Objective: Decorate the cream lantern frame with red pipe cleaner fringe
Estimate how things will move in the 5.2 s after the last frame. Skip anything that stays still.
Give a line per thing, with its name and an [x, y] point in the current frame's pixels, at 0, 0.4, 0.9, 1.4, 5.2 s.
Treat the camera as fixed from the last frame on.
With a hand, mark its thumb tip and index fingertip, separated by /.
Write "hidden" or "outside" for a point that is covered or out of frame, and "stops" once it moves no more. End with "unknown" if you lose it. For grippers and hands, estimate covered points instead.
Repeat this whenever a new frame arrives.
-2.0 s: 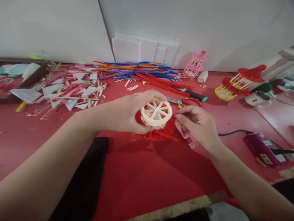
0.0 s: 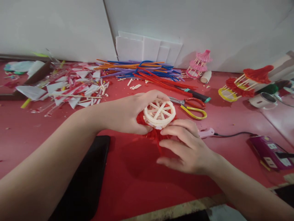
pink hot glue gun: [204, 133] [204, 133] [201, 134] [196, 134] hidden
right hand: [159, 161]/[163, 147] [205, 132]/[195, 121] unknown

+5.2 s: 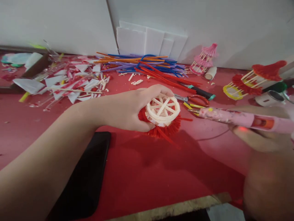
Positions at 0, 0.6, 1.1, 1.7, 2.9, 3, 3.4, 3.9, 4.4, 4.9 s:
pink hot glue gun: hidden [198, 128] [218, 132] stops
left hand: [151, 126]/[176, 102] [150, 126]/[174, 102] [152, 127]/[176, 103] [152, 125]/[176, 102] [160, 131]/[176, 84] [159, 133]/[177, 84] [161, 140]/[168, 93] [158, 134]/[157, 94] [165, 134]/[161, 99] [166, 132]/[161, 101]

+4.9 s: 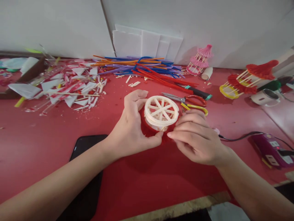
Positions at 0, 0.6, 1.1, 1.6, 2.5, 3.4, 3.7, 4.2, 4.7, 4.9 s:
long translucent glue stick: hidden hidden hidden hidden hidden [136, 27] [156, 28] [193, 30] [172, 49] [196, 46]
left hand: [164, 133]/[157, 102] [162, 131]/[158, 103] [162, 132]/[158, 104] [161, 131]/[157, 101] [158, 132]/[149, 100] stops
right hand: [175, 136]/[169, 137] [178, 134]/[173, 137] [168, 148]/[167, 149] [202, 108]/[198, 105] [151, 85]/[153, 79] [155, 55]/[152, 55] [161, 60]/[158, 61] [173, 56]/[169, 58] [164, 54]/[169, 63] [175, 49]/[182, 72]

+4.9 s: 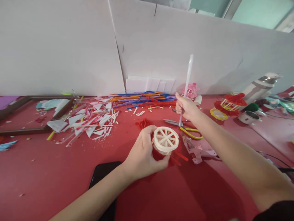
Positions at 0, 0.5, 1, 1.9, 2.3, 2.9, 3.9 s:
cream lantern frame with red fringe: [165, 142] [165, 142] [169, 150] [175, 155] stops
pink hot glue gun: [196, 150] [196, 150] [197, 141] [157, 115] [147, 121] [141, 127] [140, 127]
long translucent glue stick: [186, 90] [260, 148] [220, 166] [183, 136] [175, 150] [220, 147] [217, 149]
left hand: [167, 154]/[159, 131] [167, 155]/[157, 131] [169, 165]/[161, 137] [173, 174]/[168, 140] [172, 174]/[169, 135] [173, 174]/[166, 138] [174, 176]/[168, 140]
right hand: [172, 92]/[179, 104] [209, 123]/[205, 127] [203, 146]/[199, 141] [158, 128]/[161, 125] [154, 135]/[154, 127] [165, 108]/[159, 112] [197, 144]/[191, 147]

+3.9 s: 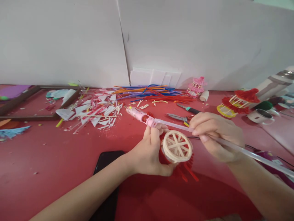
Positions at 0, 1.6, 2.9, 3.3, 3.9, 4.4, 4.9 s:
cream lantern frame with red fringe: [177, 149] hidden [177, 149] [178, 150] [178, 149] [174, 146] [160, 137]
pink hot glue gun: [142, 117] hidden [142, 115] [143, 116] [146, 115] [180, 101] [226, 145]
long translucent glue stick: [223, 142] [221, 168] [219, 150] [220, 146] [220, 124] [217, 103] [270, 141]
right hand: [201, 137]/[194, 139] [198, 149]/[194, 158] [181, 134]/[182, 134] [175, 132]/[179, 128] [155, 116]/[158, 126] [178, 104]/[181, 106] [211, 148]/[204, 143]

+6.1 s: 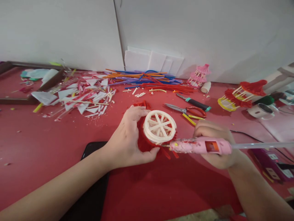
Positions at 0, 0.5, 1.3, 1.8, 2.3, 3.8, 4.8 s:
pink hot glue gun: [200, 146] [205, 142] [211, 118] [184, 111] [181, 116] stops
long translucent glue stick: [262, 145] [264, 142] [269, 123] [221, 107] [209, 112] stops
left hand: [157, 147]/[153, 114] [156, 146]/[152, 115] [154, 144]/[147, 116] [155, 144]/[150, 116] [157, 143]/[150, 115] [160, 142]/[153, 117] [155, 143]/[154, 116]
right hand: [198, 144]/[200, 146] [201, 141]/[206, 143] [203, 125]/[202, 125] [186, 119]/[193, 126] [172, 163]/[174, 149] [170, 138]/[169, 138] [172, 145]/[167, 140]

